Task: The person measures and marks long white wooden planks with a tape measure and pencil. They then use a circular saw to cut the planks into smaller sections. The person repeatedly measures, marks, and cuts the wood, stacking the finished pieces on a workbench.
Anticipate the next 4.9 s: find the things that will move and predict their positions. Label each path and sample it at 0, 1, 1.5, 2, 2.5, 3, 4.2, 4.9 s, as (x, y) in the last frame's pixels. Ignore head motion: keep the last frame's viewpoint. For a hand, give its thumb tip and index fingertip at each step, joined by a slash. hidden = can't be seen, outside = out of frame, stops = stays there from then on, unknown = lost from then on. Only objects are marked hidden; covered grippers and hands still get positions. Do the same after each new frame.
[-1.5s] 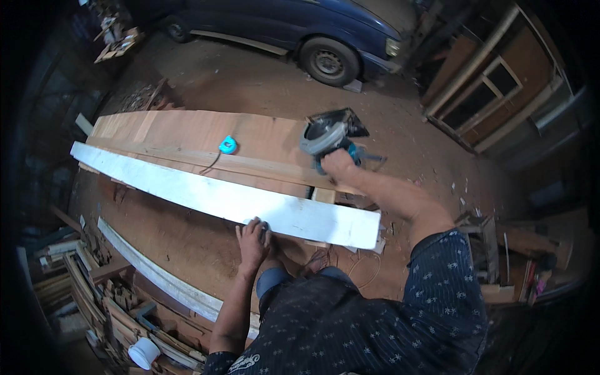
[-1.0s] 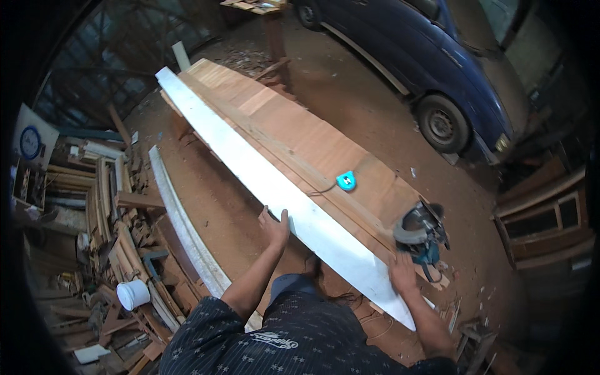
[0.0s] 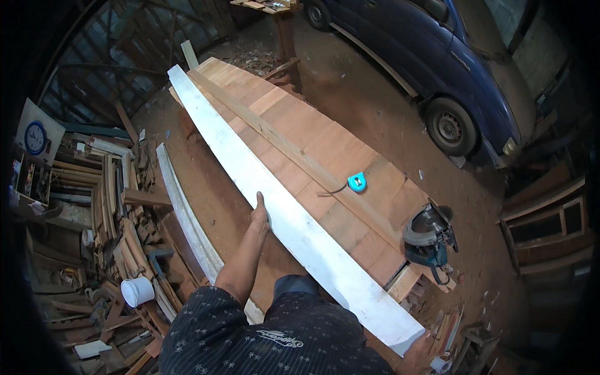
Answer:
long white wooden plank: (277, 208) (311, 349) outside (284, 358) outside outside (280, 182) (229, 157)
left hand: (259, 194)/(269, 204) (290, 279)/(300, 283) (235, 285)/(227, 265) (275, 300)/(262, 276) outside/(454, 326) unknown

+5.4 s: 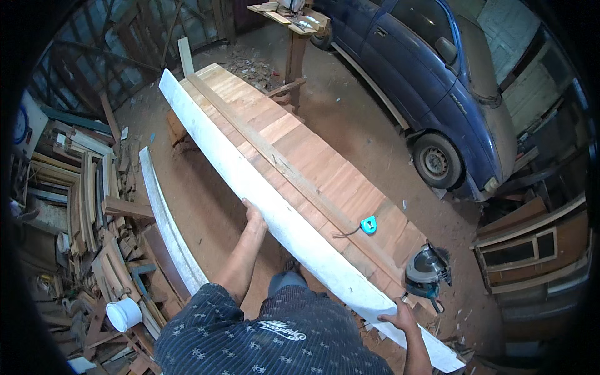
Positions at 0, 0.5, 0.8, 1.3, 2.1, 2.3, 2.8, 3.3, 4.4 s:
long white wooden plank: (262, 200) (313, 252) (336, 269) (336, 259) (296, 211) (296, 211) (296, 211) (316, 245) (315, 238)
turquoise tape measure: (368, 225) (368, 225) (368, 225) (368, 225) (335, 205) (266, 209) (306, 271) (310, 292) (313, 298)
pencil: hidden hidden hidden hidden hidden hidden (308, 210) (327, 240) (328, 241)
left hand: (244, 198)/(261, 198) (243, 200)/(250, 204) (266, 222)/(272, 227) (279, 234)/(275, 226) (269, 225)/(272, 230) (260, 204)/(263, 213) (309, 203)/(309, 204) (325, 247)/(331, 241) (328, 249)/(331, 243)
right hand: (379, 319)/(393, 301) (364, 299)/(372, 295) (368, 288)/(378, 285) (370, 281)/(378, 280) (322, 209)/(334, 205) (260, 210)/(273, 209) (301, 263)/(305, 264) (309, 286)/(312, 291) (311, 291)/(312, 295)

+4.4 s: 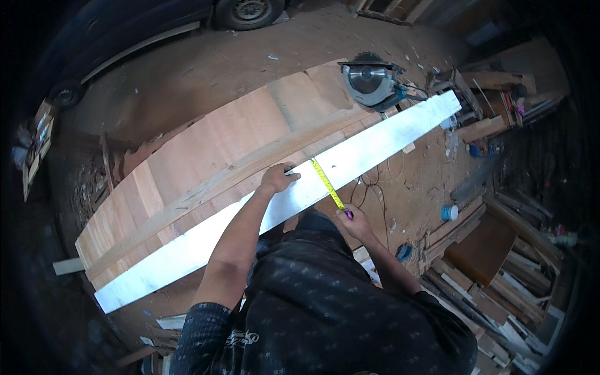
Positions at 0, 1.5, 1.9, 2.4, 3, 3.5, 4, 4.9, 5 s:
long white wooden plank: (286, 195) (250, 178) stops
turquoise tape measure: (348, 214) (187, 253) (232, 230) (380, 140) (442, 100) (444, 102) (412, 155) (329, 165) (328, 165)
pencil: (290, 172) (217, 286) (272, 285) hidden hidden hidden hidden hidden hidden
left hand: (299, 177)/(291, 168) (213, 285)/(214, 281) (269, 281)/(270, 279) (275, 238)/(272, 237) (328, 203)/(324, 203) (327, 199)/(325, 200) (274, 225)/(267, 213) (309, 159)/(313, 151) (306, 157)/(311, 150)
right hand: (338, 212)/(342, 210) (179, 259)/(187, 251) (231, 240)/(233, 224) (376, 150)/(373, 140) (441, 106)/(436, 98) (442, 109)/(439, 99) (412, 162)/(402, 160) (357, 145)/(354, 141) (362, 139)/(359, 134)

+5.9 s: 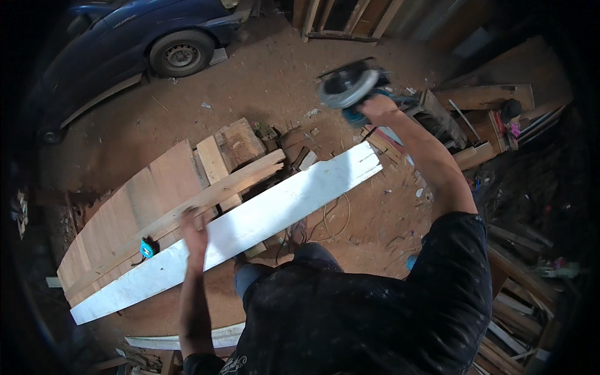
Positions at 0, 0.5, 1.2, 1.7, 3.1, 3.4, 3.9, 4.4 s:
long white wooden plank: (230, 234) (251, 226) (246, 225) (243, 223) (239, 229) (238, 230) (232, 232) (232, 232)
teal circular saw: (353, 91) (428, 200) (383, 230) (366, 228) (344, 217) (341, 213) (336, 204) (329, 193)
left hand: (202, 216)/(197, 209) (323, 163)/(314, 163) (325, 162)/(320, 162) (324, 169)/(310, 160) (308, 203)/(288, 174) (308, 202)/(289, 175) (301, 189)/(290, 176) (287, 173)/(288, 176)
right hand: (372, 120)/(367, 114) (428, 197)/(428, 196) (386, 250)/(386, 242) (366, 254)/(368, 245) (344, 240)/(348, 234) (342, 237)/(347, 228) (338, 226)/(341, 221) (327, 213)/(330, 205)

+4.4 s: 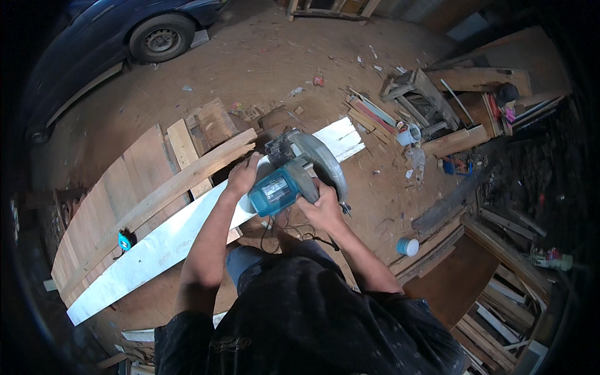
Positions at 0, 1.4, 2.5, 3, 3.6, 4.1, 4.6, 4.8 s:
long white wooden plank: (202, 220) (208, 226) (231, 217) (222, 224) (186, 240) (152, 252) (129, 267) (120, 269)
teal circular saw: (298, 175) (367, 222) (381, 236) (382, 230) (384, 190) (334, 112) (141, 139) (132, 158)
left hand: (257, 154)/(260, 157) (271, 171)/(263, 164) (287, 148)/(283, 149) (305, 189)/(301, 163) (318, 192)/(319, 181) (281, 210)/(278, 197) (206, 243)/(195, 228) (178, 256)/(165, 247)
right hand: (298, 197)/(302, 188) (351, 251)/(356, 236) (369, 253)/(370, 247) (371, 247)/(373, 240) (383, 199)/(383, 188) (345, 124)/(345, 105) (178, 154)/(172, 148) (163, 175)/(163, 172)

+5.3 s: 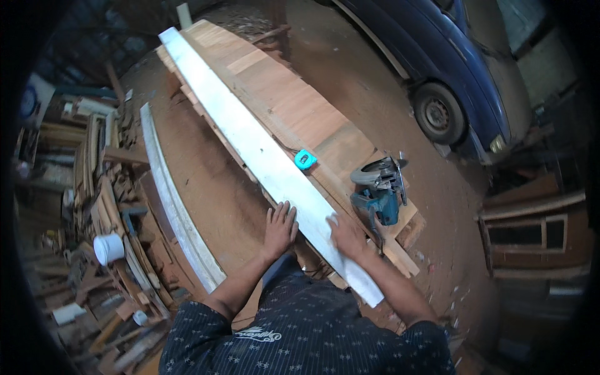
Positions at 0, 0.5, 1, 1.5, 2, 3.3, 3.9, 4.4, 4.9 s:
long white wooden plank: (258, 152) (280, 167) (309, 262) (340, 347) (350, 364) (330, 363) (314, 335) (298, 330) (318, 327)
left hand: (297, 225)/(294, 209) (336, 268)/(329, 264) (328, 276)/(352, 257) (299, 299)/(333, 267) (307, 320)/(339, 294) (287, 292)/(314, 275) (303, 301)/(316, 295) (293, 297)/(309, 297) (256, 307)/(297, 254)
right hand: (337, 229)/(335, 218) (380, 275)/(382, 268) (397, 331)/(409, 310) outside outside outside outside/(376, 367) outside/(357, 368) (361, 364)/(363, 370)

